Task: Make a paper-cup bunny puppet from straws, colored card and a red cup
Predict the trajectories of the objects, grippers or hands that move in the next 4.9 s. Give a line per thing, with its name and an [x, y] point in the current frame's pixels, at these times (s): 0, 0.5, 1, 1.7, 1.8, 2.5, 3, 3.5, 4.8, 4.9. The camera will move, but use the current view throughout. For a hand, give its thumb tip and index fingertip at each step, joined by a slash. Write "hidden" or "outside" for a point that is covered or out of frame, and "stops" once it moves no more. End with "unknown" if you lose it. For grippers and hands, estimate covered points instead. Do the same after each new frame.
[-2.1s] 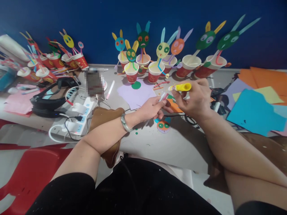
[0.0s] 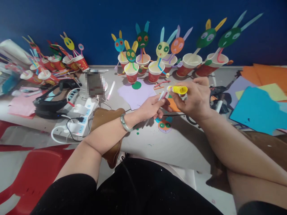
yellow glue tube: [178, 90] [180, 89] [176, 94] [183, 86] [182, 92] [178, 88] [170, 85] stops
bunch of pink and white straws: [162, 97] [161, 97] [161, 97] [163, 98] [160, 97] [156, 98] [159, 97] [159, 95] [154, 95] [155, 96]
white marker pen: [219, 107] [219, 107] [219, 107] [219, 107] [219, 107] [219, 107] [219, 107] [218, 113] hidden hidden
left hand: [168, 99]/[167, 103] [167, 99]/[167, 103] [167, 99]/[167, 103] [167, 100]/[168, 104] [166, 99]/[167, 103] [161, 98]/[163, 101] [164, 96]/[165, 100] [164, 96]/[166, 98] [159, 98]/[163, 95] [159, 98]/[163, 95]
right hand: [166, 93]/[170, 87] [166, 94]/[170, 88] [166, 96]/[166, 90] [169, 90]/[172, 85] [165, 95]/[170, 90] [182, 88]/[183, 88] [207, 89]/[207, 90] [220, 109]/[222, 110] [209, 100]/[217, 94] [200, 103]/[209, 103]

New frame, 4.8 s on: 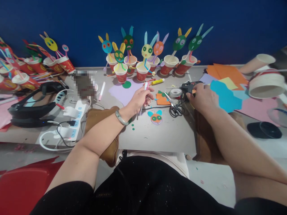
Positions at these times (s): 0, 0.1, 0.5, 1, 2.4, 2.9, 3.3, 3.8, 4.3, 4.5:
bunch of pink and white straws: [145, 91] [146, 92] [146, 91] [147, 91] [147, 87] [149, 87] stops
black-handled scissors: [174, 107] [174, 107] [169, 104] [161, 99] stops
black hot glue gun: [188, 88] [188, 88] [188, 88] [187, 89] [191, 63] [184, 75] [180, 83] [176, 91] [173, 90] [173, 90]
left hand: [149, 93]/[153, 90] [150, 93]/[153, 91] [149, 92]/[153, 91] [150, 93]/[153, 91] [152, 88]/[154, 87] [155, 86]/[156, 89] [160, 86]/[157, 91] stops
right hand: [189, 92]/[194, 88] [183, 96]/[189, 95] [174, 109]/[180, 110] [184, 91]/[192, 92] [184, 84]/[183, 76] unknown

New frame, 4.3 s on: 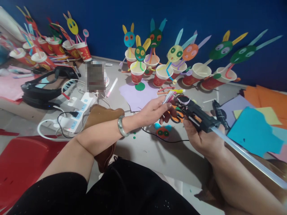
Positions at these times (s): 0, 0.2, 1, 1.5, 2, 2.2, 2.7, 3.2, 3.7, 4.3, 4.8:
black hot glue gun: [196, 114] [197, 114] [196, 114] [193, 115] [190, 114] [194, 113] [191, 115] [195, 112] [192, 114] [196, 112] [194, 113]

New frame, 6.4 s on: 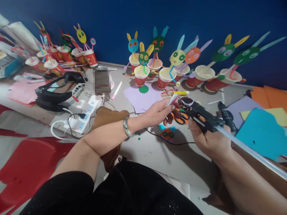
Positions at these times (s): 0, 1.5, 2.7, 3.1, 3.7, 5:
bunch of pink and white straws: [171, 102] [170, 101] [160, 95] [162, 93] [160, 94] [162, 95]
black hot glue gun: [201, 115] [200, 115] [204, 109] [211, 107] [188, 110] [197, 119]
left hand: [181, 103]/[177, 108] [181, 103]/[176, 108] [167, 92]/[172, 92] [169, 91]/[174, 93] [165, 91]/[172, 93] [167, 94]/[172, 98]
right hand: [187, 121]/[187, 116] [187, 121]/[189, 115] [202, 111]/[210, 103] [206, 107]/[215, 99] [188, 112]/[194, 105] [167, 128]/[167, 128]

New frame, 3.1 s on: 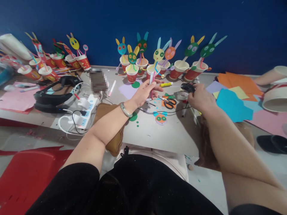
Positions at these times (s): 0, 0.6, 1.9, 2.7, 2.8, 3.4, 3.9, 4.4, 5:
bunch of pink and white straws: [151, 84] [150, 85] [152, 86] [155, 93] [156, 93] [151, 88] [154, 91] [162, 103] [162, 104]
black hot glue gun: [189, 89] [173, 94] [182, 86] stops
orange paper bunny face with blue ears: [161, 118] [161, 118] [160, 118] [176, 91] [175, 90] [164, 111] [173, 106] [179, 91] [175, 90]
left hand: [157, 81]/[161, 82] [153, 82]/[160, 83] [156, 84]/[160, 86] [162, 96]/[163, 93] [162, 96]/[163, 93] [154, 89]/[157, 88] [158, 92]/[161, 92] [166, 108]/[169, 104] [170, 104]/[169, 106]
right hand: [187, 92]/[193, 86] [174, 99]/[178, 93] [160, 114]/[161, 115] [180, 85]/[183, 85] [179, 84]/[182, 84] [162, 108]/[160, 106] [169, 102]/[169, 100] [176, 89]/[181, 83] [173, 88]/[180, 81]

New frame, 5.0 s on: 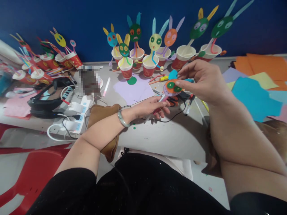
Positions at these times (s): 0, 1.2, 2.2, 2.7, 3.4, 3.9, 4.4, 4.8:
bunch of pink and white straws: [160, 103] [155, 108] [150, 97] [153, 97] [152, 98] [151, 99] [152, 97] [153, 96]
orange paper bunny face with blue ears: [173, 88] [168, 89] [151, 75] [155, 75] [152, 79] [154, 81] [155, 78] [156, 77]
left hand: [169, 102]/[168, 105] [165, 95]/[165, 102] [153, 80]/[156, 87] [157, 84]/[155, 95] [159, 77]/[153, 87] [161, 79]/[153, 90] [161, 78]/[154, 89] [156, 76]/[151, 86]
right hand: [171, 84]/[180, 75] [166, 80]/[171, 71] [152, 93]/[159, 91] [146, 100]/[151, 104] [144, 104]/[149, 107] [143, 105]/[149, 108] [145, 103]/[149, 106] [146, 101]/[150, 105]

